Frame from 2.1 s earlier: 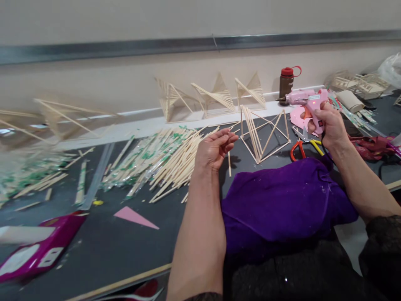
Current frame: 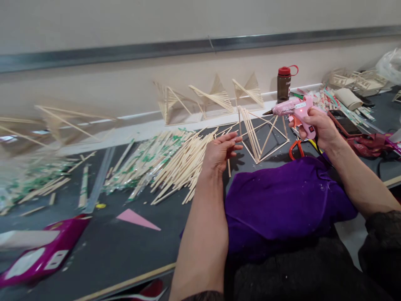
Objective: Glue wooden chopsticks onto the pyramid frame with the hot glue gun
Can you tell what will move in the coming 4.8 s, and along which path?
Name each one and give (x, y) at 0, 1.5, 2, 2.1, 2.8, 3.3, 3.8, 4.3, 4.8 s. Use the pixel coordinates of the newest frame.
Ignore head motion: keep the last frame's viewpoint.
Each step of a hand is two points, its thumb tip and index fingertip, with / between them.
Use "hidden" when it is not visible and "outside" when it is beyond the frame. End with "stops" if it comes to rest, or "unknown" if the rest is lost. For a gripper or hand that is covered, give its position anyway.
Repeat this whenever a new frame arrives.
pink hot glue gun: (297, 110) (282, 130) (278, 134) stops
left hand: (238, 142)/(237, 135) (259, 146)/(257, 144) stops
right hand: (301, 120)/(294, 116) (286, 139)/(289, 135) (282, 141)/(287, 139) (282, 142)/(286, 139) (281, 143)/(285, 139) (280, 143)/(283, 140) (279, 144)/(283, 142) stops

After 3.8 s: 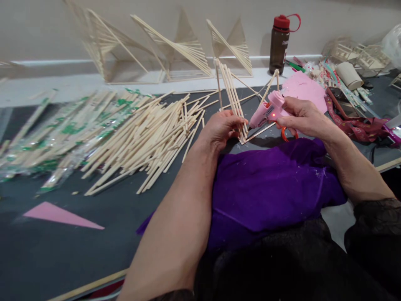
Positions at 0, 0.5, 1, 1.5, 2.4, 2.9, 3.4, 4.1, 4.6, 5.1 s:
pink hot glue gun: (271, 108) (271, 107) (271, 107) (271, 106) (274, 99) (274, 98) (275, 98) (278, 97) (277, 97) (281, 94)
right hand: (272, 121)/(277, 119) (271, 119)/(279, 120) (270, 119)/(277, 120) (273, 119)/(280, 119) (279, 109)/(277, 109) (278, 109)/(278, 110) (278, 109)/(279, 110) (278, 108)/(276, 110) (278, 107)/(276, 109) (282, 103)/(279, 105)

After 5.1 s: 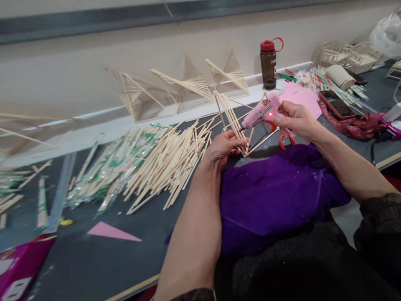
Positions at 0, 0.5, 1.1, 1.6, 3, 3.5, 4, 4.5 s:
pink hot glue gun: (264, 112) (264, 110) (285, 92) (308, 83) (313, 94) (307, 100) stops
left hand: (249, 142)/(246, 135) (249, 142)/(245, 137) (228, 134)/(228, 130) (202, 121)/(209, 127) (219, 125)/(220, 129) (226, 136)/(228, 135) unknown
right hand: (269, 119)/(269, 119) (270, 117)/(271, 117) (281, 100)/(282, 102) (308, 84)/(307, 87) (310, 103)/(314, 99) (313, 110)/(313, 107) (283, 120)/(279, 116) (276, 124)/(273, 126)

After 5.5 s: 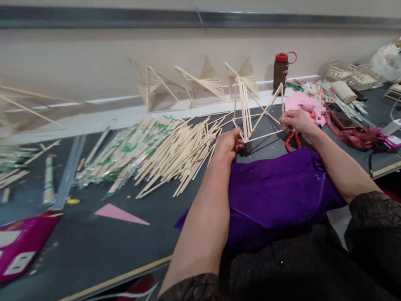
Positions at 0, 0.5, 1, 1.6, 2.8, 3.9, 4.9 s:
partly built chopstick pyramid frame: (256, 114) (257, 107) (256, 106) (256, 117) (252, 123) stops
left hand: (241, 129)/(244, 132) (240, 126)/(242, 124) (240, 123)/(239, 127) (238, 132)/(236, 133) unknown
right hand: (280, 121)/(282, 124) (282, 119)/(283, 123) (282, 119)/(283, 122) (280, 123)/(281, 126) (275, 131)/(274, 135) (252, 154)/(251, 157) (251, 162)/(252, 163)

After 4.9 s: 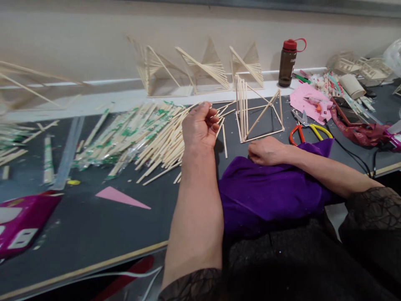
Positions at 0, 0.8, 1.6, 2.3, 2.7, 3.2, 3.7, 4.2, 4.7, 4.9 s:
left hand: (205, 93)/(205, 107) (211, 100)/(208, 107) (195, 87)/(205, 106) (208, 100)/(213, 105) (207, 99)/(211, 103) (213, 101)/(212, 107) (212, 102)/(209, 106) (212, 101)/(210, 106) (214, 101)/(215, 105) (238, 103)/(236, 107)
right hand: (252, 154)/(253, 154) (251, 146)/(250, 145) (267, 143)/(261, 144) (262, 141)/(260, 142) (262, 146)/(260, 147) (261, 145)/(258, 146) (271, 128)/(269, 130) (284, 134)/(276, 136) (278, 132)/(275, 133) (277, 122)/(276, 121)

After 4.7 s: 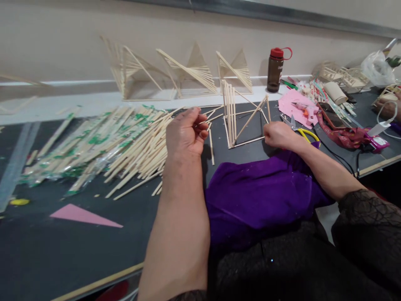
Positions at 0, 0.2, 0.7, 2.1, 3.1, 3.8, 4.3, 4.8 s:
left hand: (200, 106)/(202, 110) (225, 108)/(224, 112) (260, 132)/(265, 134) (242, 117)/(246, 120) (246, 120)/(247, 119) (240, 115)/(245, 121) (242, 119)/(247, 123) (250, 117)/(252, 120)
right hand: (268, 137)/(266, 138) (266, 127)/(265, 126) (268, 129)/(261, 131) (265, 148)/(261, 151) (271, 139)/(268, 140) (303, 43)/(295, 51) (289, 86)/(285, 87) (279, 82)/(278, 91)

